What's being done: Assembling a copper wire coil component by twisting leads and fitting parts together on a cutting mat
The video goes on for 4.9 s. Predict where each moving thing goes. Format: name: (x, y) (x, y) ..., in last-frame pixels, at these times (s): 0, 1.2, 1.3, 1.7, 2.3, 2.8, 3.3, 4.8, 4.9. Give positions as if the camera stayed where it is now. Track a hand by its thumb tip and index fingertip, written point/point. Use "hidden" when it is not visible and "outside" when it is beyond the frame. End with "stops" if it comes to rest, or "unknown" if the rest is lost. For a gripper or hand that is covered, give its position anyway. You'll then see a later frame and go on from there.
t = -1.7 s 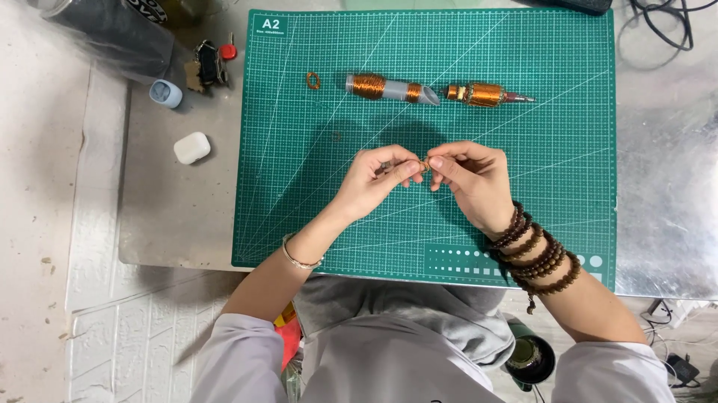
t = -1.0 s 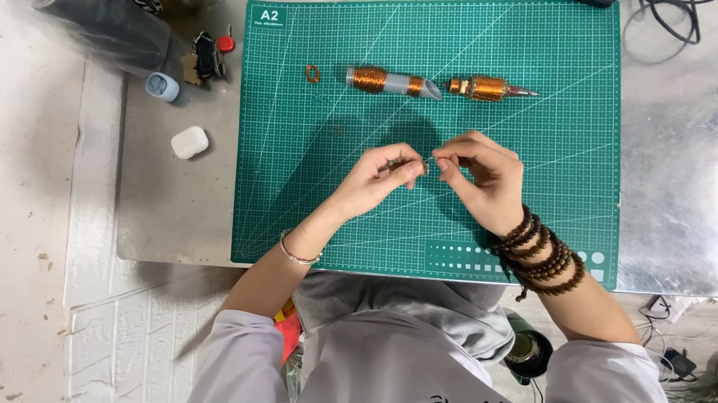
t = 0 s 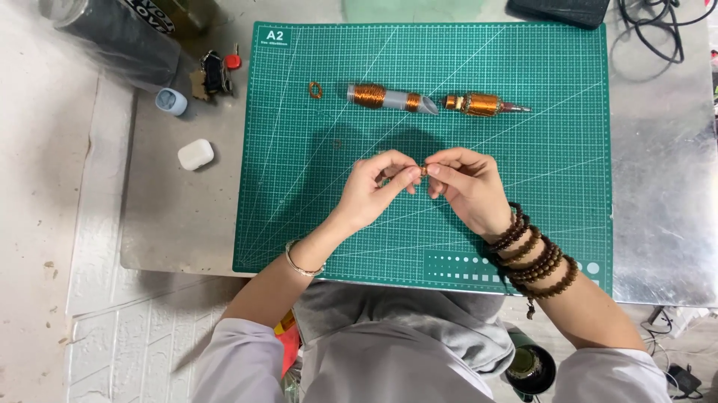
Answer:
right hand: (429, 168)/(425, 161) (422, 178)/(419, 168) (421, 180)/(420, 170) (420, 180)/(422, 172) (418, 178)/(418, 169) (420, 177)/(421, 166) (423, 175)/(423, 177) stops

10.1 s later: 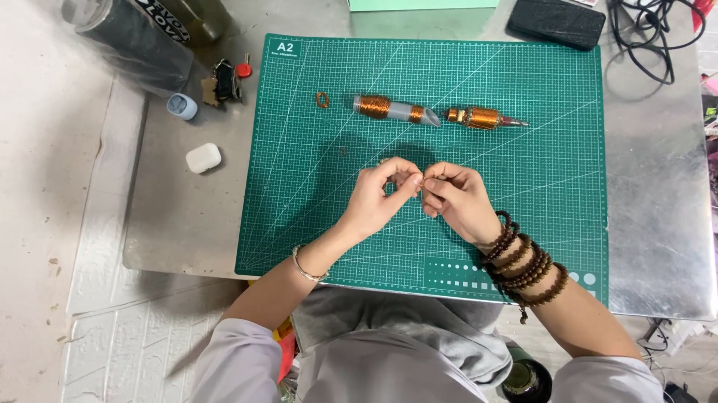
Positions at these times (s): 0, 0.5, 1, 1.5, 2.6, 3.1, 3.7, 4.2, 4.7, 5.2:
left hand: (417, 178)/(421, 178) (420, 179)/(430, 173) (419, 177)/(424, 173) (423, 183)/(426, 188) (414, 179)/(418, 183) (414, 183)/(419, 180) (419, 190)/(425, 183) (417, 188)/(420, 185) (415, 185)/(423, 184) (416, 198)/(419, 200)

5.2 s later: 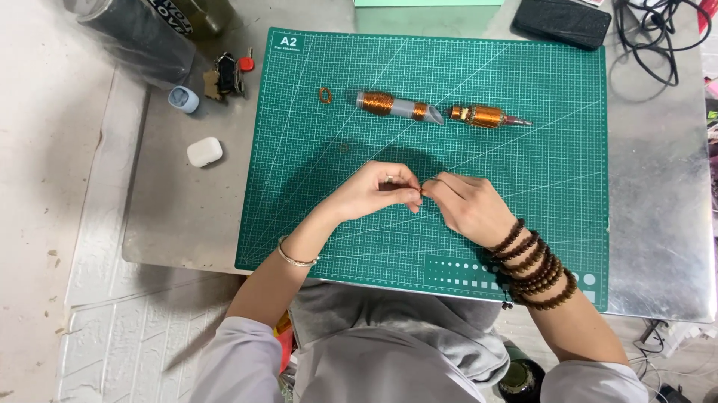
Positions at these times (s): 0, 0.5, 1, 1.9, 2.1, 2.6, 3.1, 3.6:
small twisted copper wire piece: (421, 190) (421, 181) (422, 176) (422, 177) (423, 180) (424, 185) (424, 188) (404, 168)
left hand: (419, 197)/(421, 198) (417, 181)/(419, 179) (416, 175)/(417, 174) (417, 177)/(420, 176) (418, 178)/(421, 179) (420, 186)/(425, 190) (421, 187)/(426, 195) (399, 160)/(405, 162)
right hand: (431, 188)/(428, 194) (428, 183)/(423, 187) (426, 178)/(422, 185) (429, 178)/(426, 166) (427, 187)/(422, 174) (423, 190)/(422, 182) (424, 195)/(423, 187) (431, 177)/(435, 155)

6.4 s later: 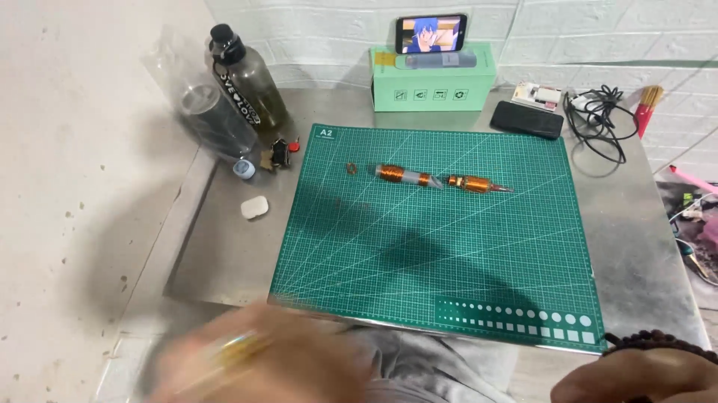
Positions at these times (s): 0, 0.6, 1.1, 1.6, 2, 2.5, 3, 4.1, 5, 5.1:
copper-wound motor armature with metal shaft: (477, 184) (477, 184) (477, 184) (479, 179) (458, 193) (451, 199) (449, 203) (443, 213) stops

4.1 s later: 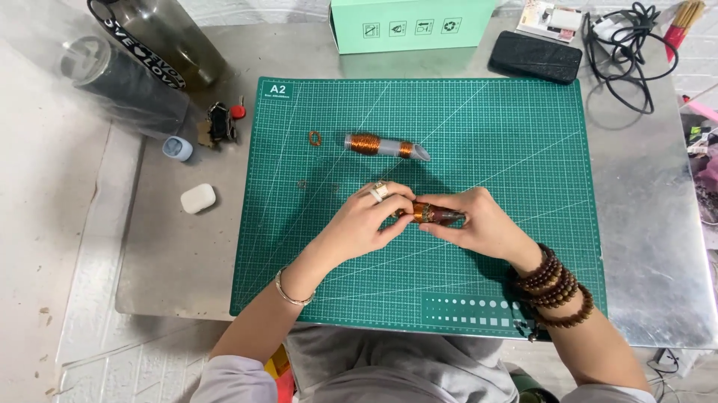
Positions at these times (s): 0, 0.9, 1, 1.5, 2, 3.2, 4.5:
left hand: (409, 216)/(409, 216) (410, 217)/(408, 218) (409, 218)/(408, 216) (410, 214)/(411, 212) (406, 218)/(408, 214) (402, 222)/(399, 222) (402, 217)/(396, 223)

